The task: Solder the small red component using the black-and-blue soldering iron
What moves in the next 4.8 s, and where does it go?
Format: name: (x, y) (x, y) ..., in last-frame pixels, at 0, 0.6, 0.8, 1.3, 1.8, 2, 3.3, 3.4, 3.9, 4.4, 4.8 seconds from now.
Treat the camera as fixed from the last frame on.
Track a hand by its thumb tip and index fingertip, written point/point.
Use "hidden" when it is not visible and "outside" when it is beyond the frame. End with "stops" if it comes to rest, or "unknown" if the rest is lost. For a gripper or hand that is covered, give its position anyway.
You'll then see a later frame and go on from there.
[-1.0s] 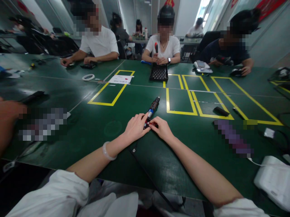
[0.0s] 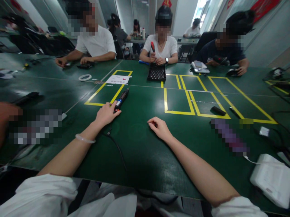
black-and-blue soldering iron: (121, 101) (106, 97) (107, 95) (104, 100) (104, 100) (104, 100) (112, 99) (117, 101) (147, 112) (150, 114) (150, 113)
left hand: (121, 111)/(116, 102) (105, 106)/(101, 105) (112, 102)/(109, 103) (150, 123)/(154, 118) (151, 127)/(152, 122) (150, 126)/(150, 124) (115, 110)/(110, 104) (120, 112)/(115, 105) (146, 127)/(146, 115) (149, 129)/(149, 116) (151, 127)/(149, 115)
right hand: (150, 124)/(148, 124) (149, 123)/(147, 125) (149, 123)/(148, 125) (149, 126)/(151, 120) (151, 123)/(152, 126) (151, 124)/(152, 125) (151, 123)/(153, 122) (151, 123)/(153, 122) (150, 126)/(152, 123) (150, 128)/(151, 125) (151, 126)/(150, 126)

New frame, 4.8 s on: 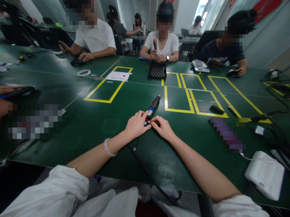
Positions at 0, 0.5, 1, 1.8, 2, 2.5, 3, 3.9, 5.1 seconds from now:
black-and-blue soldering iron: (152, 110) (135, 100) (103, 94) (103, 95) (103, 95) (103, 95) (103, 95) (103, 94) (155, 111)
left hand: (151, 124)/(149, 112) (135, 111)/(131, 102) (107, 101)/(99, 96) (148, 121)/(152, 116) (151, 124)/(155, 118) (149, 124)/(152, 120) (150, 122)/(149, 122) (110, 106)/(105, 100) (150, 127)/(151, 114)

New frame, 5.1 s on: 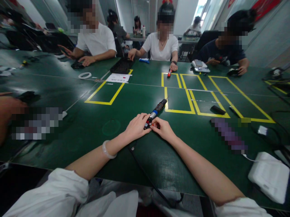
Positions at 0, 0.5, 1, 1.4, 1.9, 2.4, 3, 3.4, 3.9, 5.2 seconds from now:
black-and-blue soldering iron: (155, 113) (151, 109) (113, 97) (110, 96) (109, 97) (109, 97) (109, 97) (109, 97) (110, 97) (152, 111)
small red component: (150, 125) hidden hidden hidden (132, 109) (151, 126) (150, 122) (149, 125) stops
left hand: (150, 128)/(151, 116) (147, 122)/(146, 110) (115, 106)/(108, 100) (111, 108)/(107, 103) (132, 110)/(133, 109) (150, 127)/(154, 118) (150, 125)/(150, 124) (151, 127)/(149, 127) (113, 105)/(104, 101) (148, 128)/(147, 115)

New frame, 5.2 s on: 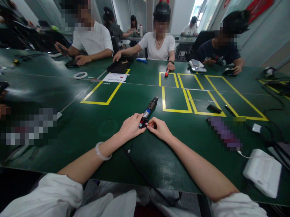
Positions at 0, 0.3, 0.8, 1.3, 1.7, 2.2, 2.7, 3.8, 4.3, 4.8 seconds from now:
black-and-blue soldering iron: (149, 111) (151, 113) (150, 111) (118, 97) (108, 96) (107, 98) (107, 98) (107, 98) (107, 97) (116, 100)
small red component: (147, 124) (146, 125) (146, 124) (123, 113) (107, 105) (133, 111) (146, 126) (147, 123) stops
left hand: (145, 127)/(144, 115) (146, 129)/(146, 117) (145, 125)/(145, 113) (118, 108)/(113, 102) (110, 106)/(103, 102) (133, 112)/(135, 110) (147, 126)/(151, 120) (146, 122)/(147, 122) (110, 108)/(104, 103) (120, 112)/(114, 106)

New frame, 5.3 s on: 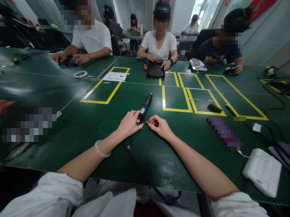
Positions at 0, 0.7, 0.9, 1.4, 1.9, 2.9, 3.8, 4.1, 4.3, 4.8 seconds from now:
black-and-blue soldering iron: (144, 108) (148, 110) (148, 110) (127, 100) (104, 95) stops
small red component: (147, 122) (146, 123) (146, 121) (125, 111) (131, 114) (147, 124) stops
left hand: (143, 124)/(141, 112) (148, 125)/(146, 114) (147, 124)/(145, 112) (126, 112)/(123, 103) (105, 105)/(98, 99) (147, 124)/(150, 121) (149, 125)/(149, 123) (148, 125)/(148, 124) (135, 112)/(135, 109) (105, 109)/(100, 102)

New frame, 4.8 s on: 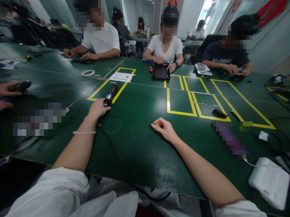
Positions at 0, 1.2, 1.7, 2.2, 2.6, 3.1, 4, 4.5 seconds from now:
black-and-blue soldering iron: (110, 96) (157, 113) (156, 111) (128, 98) (111, 95) stops
small red component: (152, 125) (153, 125) (152, 123) (124, 107) (125, 105) (126, 102) (152, 125) (152, 124)
left hand: (111, 108)/(107, 101) (151, 128)/(151, 118) (152, 125)/(151, 113) (126, 108)/(122, 100) (112, 104)/(105, 98) (126, 103)/(126, 101) (153, 127)/(153, 125) (135, 107)/(131, 101)

